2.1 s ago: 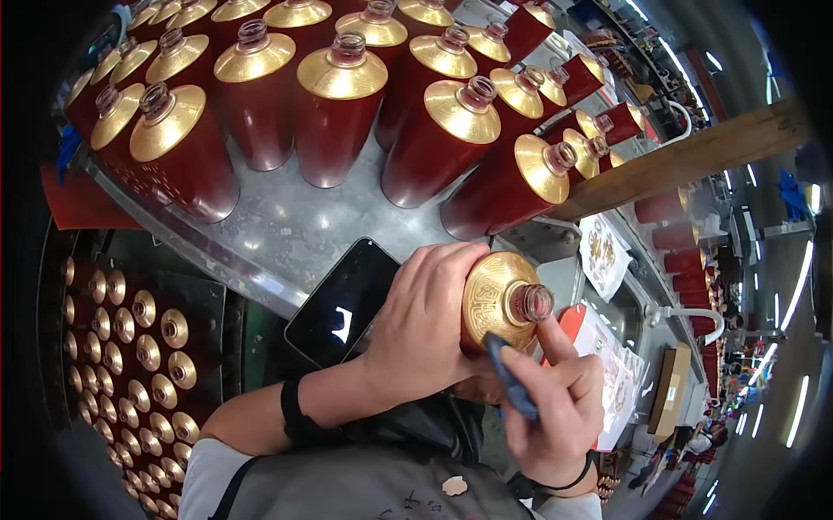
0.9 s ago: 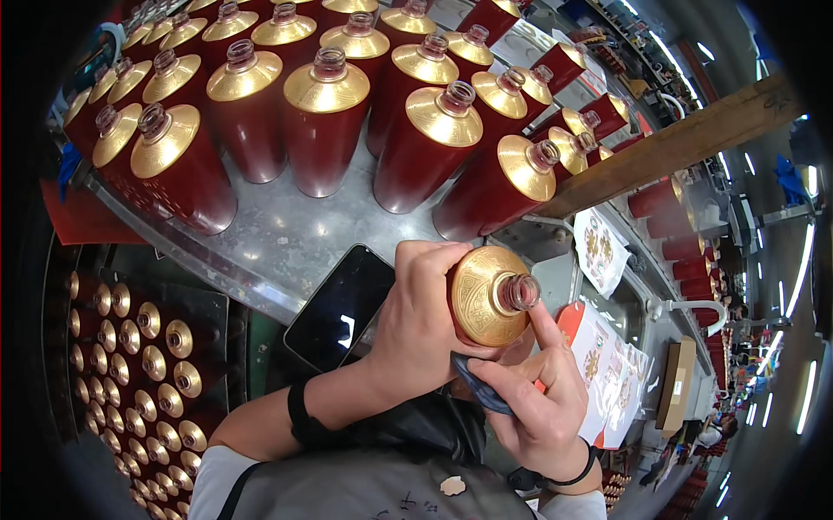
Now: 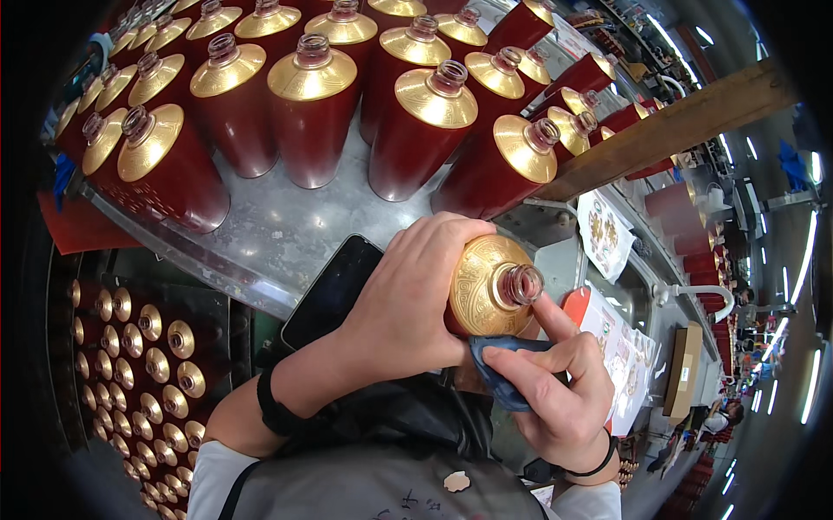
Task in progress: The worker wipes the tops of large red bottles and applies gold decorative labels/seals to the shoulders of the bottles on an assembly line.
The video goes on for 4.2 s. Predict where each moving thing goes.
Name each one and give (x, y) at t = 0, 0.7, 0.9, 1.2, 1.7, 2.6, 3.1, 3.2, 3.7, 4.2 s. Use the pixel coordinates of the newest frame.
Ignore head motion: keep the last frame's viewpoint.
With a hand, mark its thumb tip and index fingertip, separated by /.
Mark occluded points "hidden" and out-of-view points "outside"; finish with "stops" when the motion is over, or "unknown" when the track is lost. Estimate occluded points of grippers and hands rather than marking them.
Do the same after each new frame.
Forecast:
blue rubber squeegee: (501, 367) (522, 384) (516, 358) (543, 372) (491, 380) (511, 364) (506, 377) (512, 380) (524, 358) (494, 382)
left hand: (487, 334)/(488, 231) (497, 338)/(484, 231) (504, 335)/(471, 237) (504, 332)/(455, 213) (500, 331)/(481, 238) (503, 351)/(483, 240) (498, 326)/(479, 240) (496, 327)/(477, 241) (500, 347)/(473, 242) (501, 328)/(463, 241)
right hand: (502, 371)/(492, 350) (510, 376)/(503, 354) (509, 362)/(509, 330) (517, 364)/(527, 343) (501, 377)/(496, 356) (501, 368)/(504, 339) (510, 381)/(499, 354) (511, 385)/(498, 360) (508, 375)/(496, 345) (500, 393)/(485, 363)

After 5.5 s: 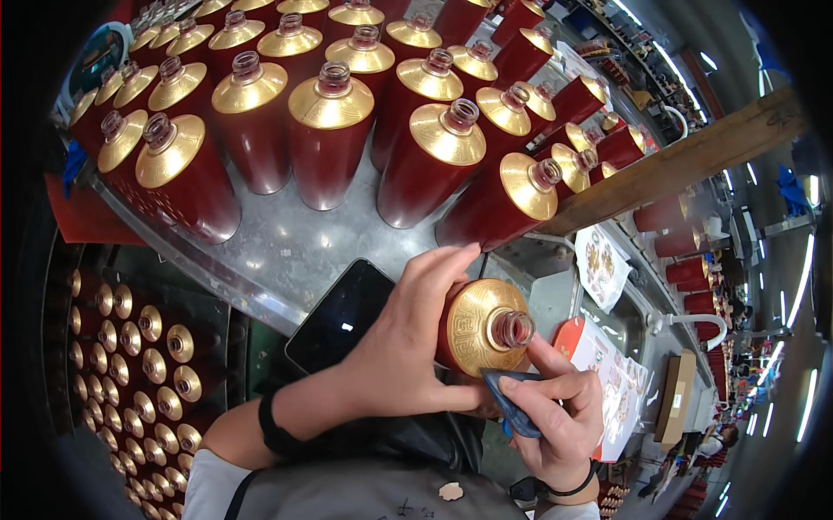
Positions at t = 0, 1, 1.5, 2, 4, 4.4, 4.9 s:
red bottle with gold shoulder: (479, 329) (479, 337) (471, 337) (457, 334) (448, 340) (441, 345) (467, 349)
blue rubber squeegee: (513, 399) (517, 390) (524, 380) (530, 348) (535, 315) (527, 309) (513, 281)
left hand: (492, 391)/(468, 246) (477, 393)/(484, 283) (469, 390)/(485, 287) (452, 387)/(478, 290) (451, 400)/(453, 287) (434, 396)/(470, 286) (458, 393)/(494, 292)
right hand: (496, 404)/(502, 378) (507, 402)/(500, 386) (517, 399)/(512, 382) (523, 380)/(529, 356) (515, 328)/(536, 293) (510, 321)/(517, 276) (513, 304)/(500, 276)

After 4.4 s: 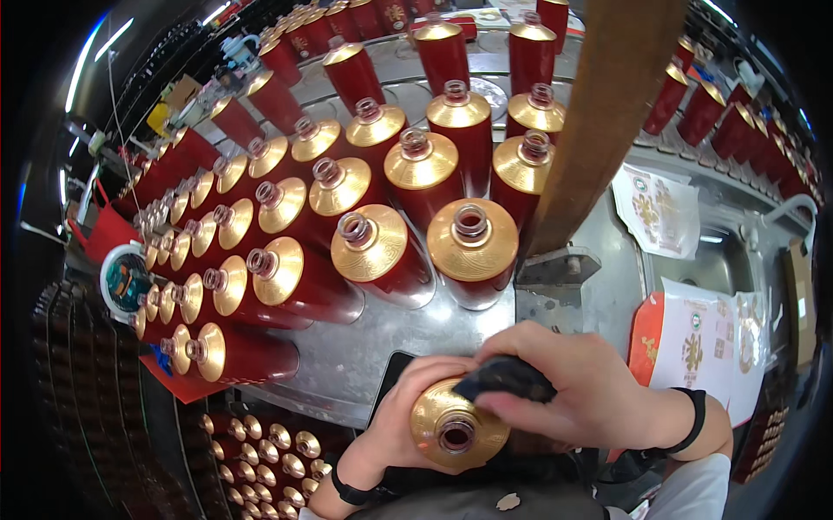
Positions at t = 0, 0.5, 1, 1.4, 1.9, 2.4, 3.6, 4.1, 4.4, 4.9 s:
red bottle with gold shoulder: (458, 419) (496, 417) (515, 409) (522, 393) (498, 391) (512, 389) (517, 382) (518, 385) stops
blue rubber squeegee: (505, 381) (465, 368) (472, 390) (575, 385) (557, 448) (523, 462) (532, 454) (540, 445) (527, 448) (554, 472)
left hand: (477, 456)/(460, 363) (483, 457)/(486, 360) (499, 460)/(493, 363) (508, 449)/(489, 351) (504, 443)/(447, 344) (523, 427)/(452, 367) (532, 441)/(467, 360) (524, 421)/(459, 365) (519, 417)/(459, 367) (526, 425)/(450, 362)
right hand: (486, 400)/(484, 351) (471, 392)/(453, 367) (479, 406)/(466, 378) (563, 399)/(560, 379) (546, 443)/(532, 426) (526, 462)/(500, 454) (541, 462)/(496, 457) (549, 451)/(502, 452) (542, 458)/(499, 454) (548, 473)/(532, 456)

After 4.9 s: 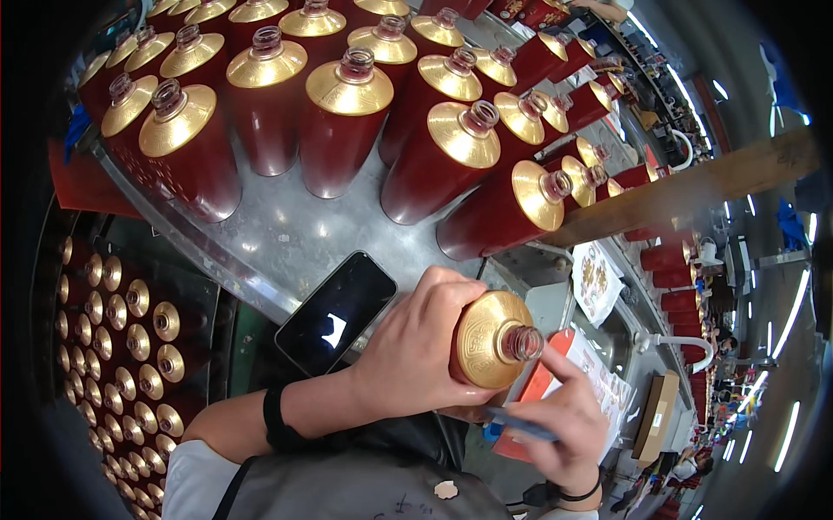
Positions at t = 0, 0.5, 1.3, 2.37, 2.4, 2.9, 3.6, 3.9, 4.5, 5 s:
red bottle with gold shoulder: (487, 339) (481, 355) (491, 354) (278, 175) (267, 173) stops
blue rubber squeegee: (523, 424) (544, 305) (547, 399) (636, 359) (638, 354) (603, 295) (630, 253) (652, 223) (643, 233) (636, 241)
left hand: (493, 377)/(480, 283) (477, 398)/(504, 295) (523, 270)/(526, 266) (273, 217)/(230, 105) (258, 206)/(220, 107) (240, 177)/(202, 108) (262, 215)/(177, 121) (227, 272)/(158, 203) (310, 285)/(286, 228) (276, 289)/(247, 226)
right hand: (509, 427)/(509, 403) (537, 314)/(540, 280) (542, 353)/(509, 350) (646, 316)/(628, 337) (653, 309)/(637, 333) (623, 252)/(600, 272) (632, 219)/(636, 224) (655, 188)/(661, 199) (625, 174)/(639, 180) (646, 213)/(668, 226)

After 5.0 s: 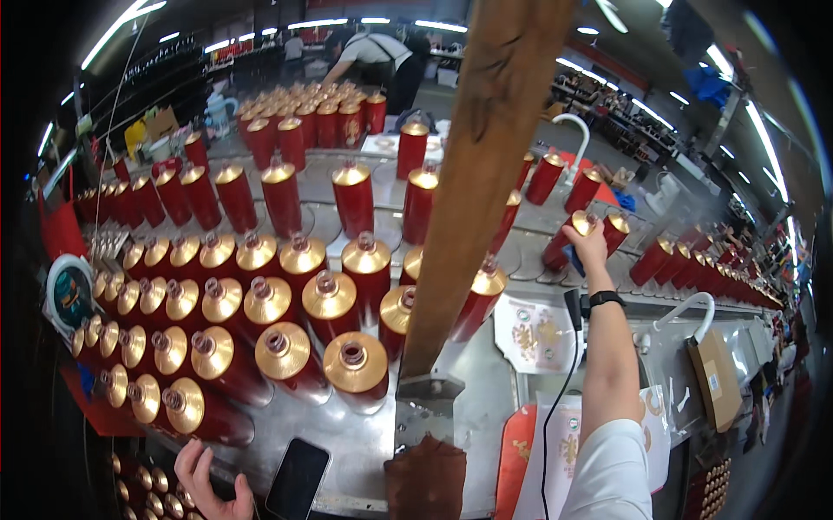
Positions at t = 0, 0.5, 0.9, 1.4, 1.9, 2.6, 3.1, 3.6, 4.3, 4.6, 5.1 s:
blue rubber squeegee: (574, 259) (590, 239) (540, 237) (547, 242) (569, 266) (602, 383) (487, 472) (583, 448) (630, 428) (647, 426) (646, 406)
red bottle with gold shoulder: (566, 242) (580, 244) (528, 230) (543, 231) (559, 250) (541, 372) (401, 478) (332, 501) (332, 482) (336, 485) (341, 486)
gold ring-shaped decal: hidden hidden hidden hidden hidden hidden hidden hidden (653, 403) (629, 401) (623, 397)
left hand: (238, 478)/(204, 450) (247, 472)/(223, 448) (266, 476)/(245, 452) (272, 470)/(258, 446) (270, 477)/(254, 453) (333, 491)/(310, 449) (309, 492)/(280, 449) outside/(281, 440) (333, 511)/(289, 430) (342, 517)/(288, 432) (350, 519)/(294, 435)
right hand: (564, 227)/(597, 216) (585, 211)/(612, 206) (517, 210)/(546, 197) (539, 213)/(564, 201) (558, 231)/(586, 222) (606, 309)/(580, 313) (447, 451)/(419, 378) outside/(295, 473) (626, 396)/(622, 401) (635, 409)/(642, 404) (629, 400)/(634, 390)

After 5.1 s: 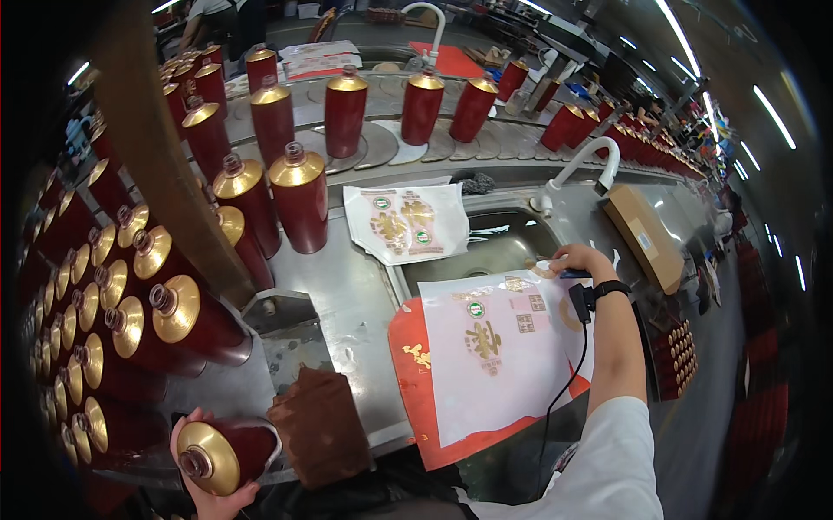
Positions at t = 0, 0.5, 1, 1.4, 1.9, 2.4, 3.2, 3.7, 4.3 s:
blue rubber squeegee: (574, 274) (543, 315) (406, 449) (335, 519) outside (328, 513) (311, 495) (308, 486) (301, 485)
red bottle with gold shoulder: (225, 454) (227, 452) (213, 449) (202, 451) stops
gold ring-shaped decal: (544, 269) (525, 242) (324, 418) (272, 477) (260, 497) (238, 456) (228, 438) (229, 433) (224, 433)
left hand: (258, 490)/(182, 413) (292, 476)/(205, 415) (285, 461)/(191, 415) outside/(265, 499) outside/(233, 484) (233, 496)/(208, 456) (218, 467)/(180, 428) (219, 466)/(182, 428) (211, 465)/(178, 425)
right hand: (551, 271)/(555, 260) (531, 236)/(538, 235) (335, 408)/(333, 397) (273, 463)/(259, 447) (277, 475)/(260, 458) (272, 452)/(247, 423) (252, 456)/(222, 385) (246, 443)/(220, 379) (244, 445)/(216, 381)

